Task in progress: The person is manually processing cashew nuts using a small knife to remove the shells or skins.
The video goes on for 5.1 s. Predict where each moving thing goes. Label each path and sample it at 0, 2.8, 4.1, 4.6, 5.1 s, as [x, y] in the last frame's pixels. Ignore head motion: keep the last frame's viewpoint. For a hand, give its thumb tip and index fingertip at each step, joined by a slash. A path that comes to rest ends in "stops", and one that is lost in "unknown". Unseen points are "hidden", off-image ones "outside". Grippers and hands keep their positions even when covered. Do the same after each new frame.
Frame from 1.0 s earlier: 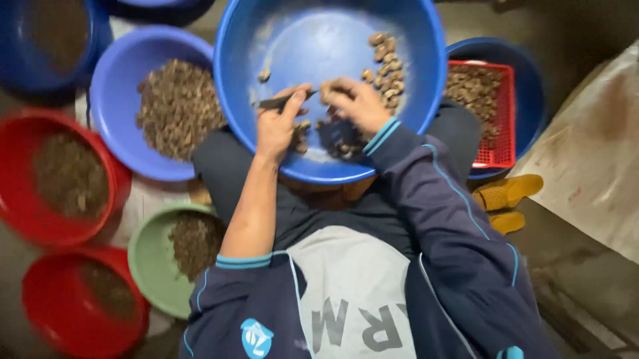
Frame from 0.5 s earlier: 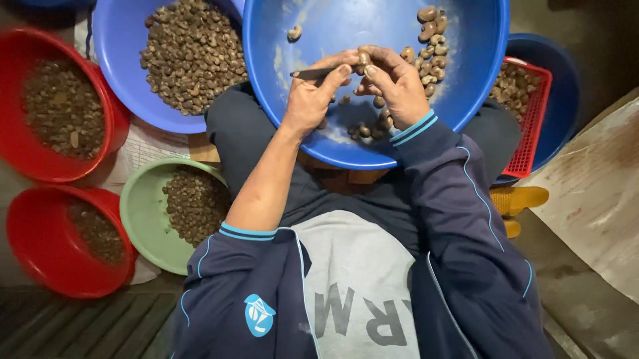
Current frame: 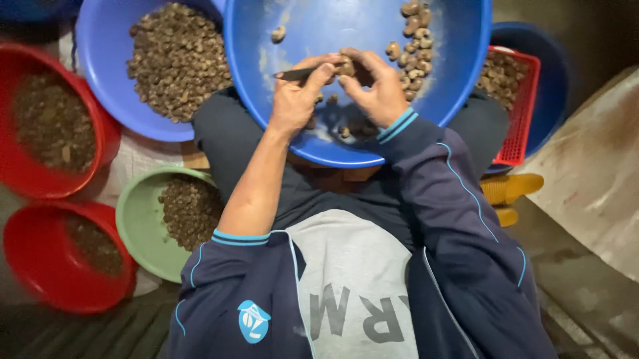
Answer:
left hand: [329, 70]/[337, 59] [317, 65]/[325, 66] [311, 62]/[319, 64] [310, 64]/[319, 65] [309, 62]/[317, 60]

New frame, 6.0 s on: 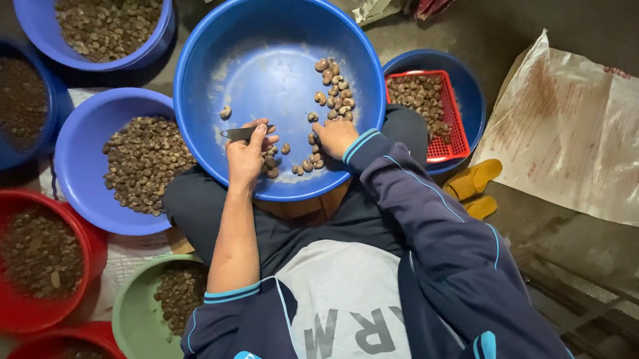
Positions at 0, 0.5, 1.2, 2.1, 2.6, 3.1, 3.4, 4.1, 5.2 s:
small dark knife: [243, 133] [251, 138] [249, 140] [247, 140] [246, 141] [228, 137] [228, 137] [240, 137] [247, 139]
cashew nut: hidden [291, 122] [285, 124] [284, 127] [288, 125] [389, 75] hidden hidden hidden
left hand: [261, 127]/[265, 122] [274, 128]/[277, 121] [271, 128]/[275, 122] [267, 129]/[271, 121] [270, 131]/[273, 124] [244, 127]/[248, 119] [243, 127]/[246, 120] [260, 130]/[263, 124] [265, 132]/[268, 126]
right hand: [324, 138]/[320, 129] [290, 126]/[289, 120] [289, 130]/[283, 114] [286, 135]/[278, 115] [287, 135]/[288, 118] [380, 87]/[394, 64] [430, 101]/[443, 89] [314, 148]/[314, 141] [292, 163]/[292, 153]

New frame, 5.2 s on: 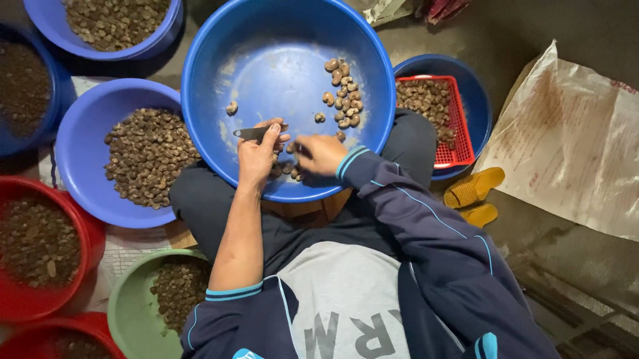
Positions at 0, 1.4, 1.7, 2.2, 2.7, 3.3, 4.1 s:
small dark knife: [257, 133] [262, 138] [256, 134] [236, 138] [232, 138] [249, 138] [245, 130]
cashew nut: [293, 148] [296, 126] [327, 102] hidden hidden hidden hidden
cashew nut: hidden hidden hidden hidden hidden [290, 125] [381, 75]
left hand: [276, 126]/[278, 121] [286, 128]/[288, 121] [275, 123]/[278, 121] [254, 131]/[257, 121] [251, 132]/[255, 125] [268, 131]/[274, 123] [265, 122]/[269, 115]
right hand: [300, 159]/[300, 149] [300, 130]/[298, 114] [323, 110]/[329, 90] [444, 106]/[456, 92] [311, 146]/[309, 129] [288, 132]/[293, 121] [375, 82]/[385, 75]

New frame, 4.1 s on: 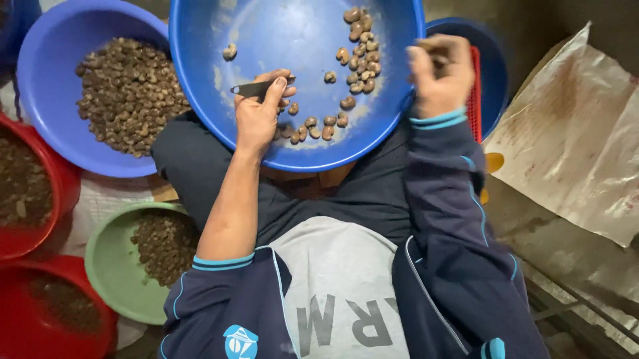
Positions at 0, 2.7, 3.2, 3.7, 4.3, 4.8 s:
small dark knife: [258, 89] [266, 91] [266, 92] [265, 91] [267, 88] [274, 88]
left hand: [281, 82]/[286, 75] [289, 87]/[292, 82] [288, 88]/[292, 82] [287, 87]/[290, 81] [289, 85]/[292, 79] [295, 85]/[299, 81]

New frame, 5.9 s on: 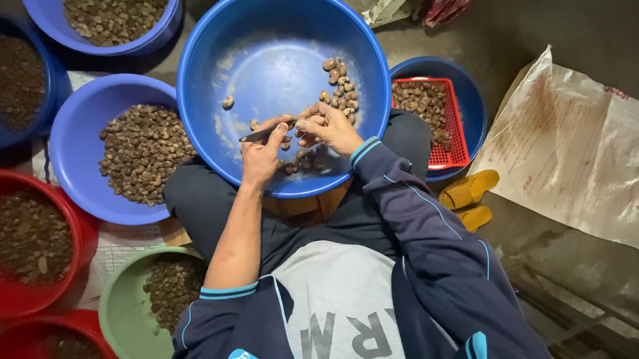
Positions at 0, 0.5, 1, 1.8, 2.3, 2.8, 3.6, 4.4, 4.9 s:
small dark knife: [263, 134] [263, 135] [261, 134] [263, 133] [270, 136] [276, 138] [276, 144] [261, 127] [260, 129]
cashew nut: [300, 122] [299, 122] [295, 124] [298, 127] [301, 129] [400, 72] hidden hidden hidden
left hand: [285, 125]/[287, 119] [286, 125]/[289, 119] [284, 125]/[287, 118] [285, 128]/[288, 122] [291, 133]/[294, 127] [292, 138]/[298, 135] [294, 149]/[299, 145] [278, 124]/[281, 119] [277, 127]/[280, 121]
right hand: [301, 124]/[303, 117] [301, 123]/[303, 115] [302, 124]/[301, 112] [296, 138]/[297, 113] [297, 143]/[296, 122] [386, 84]/[402, 65] [445, 87]/[455, 79] [297, 168]/[291, 152] [298, 161]/[297, 155]

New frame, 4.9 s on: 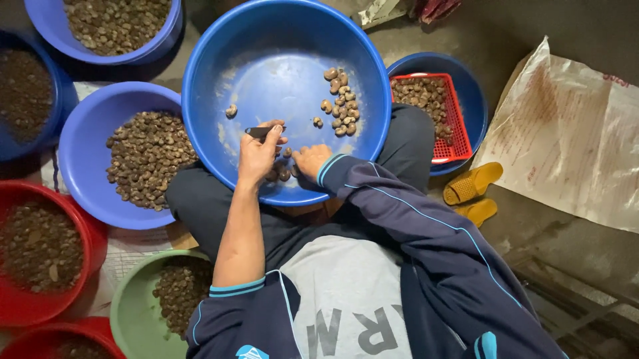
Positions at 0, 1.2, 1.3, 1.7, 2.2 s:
cashew nut: hidden [293, 125] [299, 122] [296, 125] [346, 92]
right hand: [300, 162]/[299, 157] [297, 128]/[299, 120] [297, 128]/[299, 119] [294, 131]/[300, 118] [344, 96]/[354, 87]

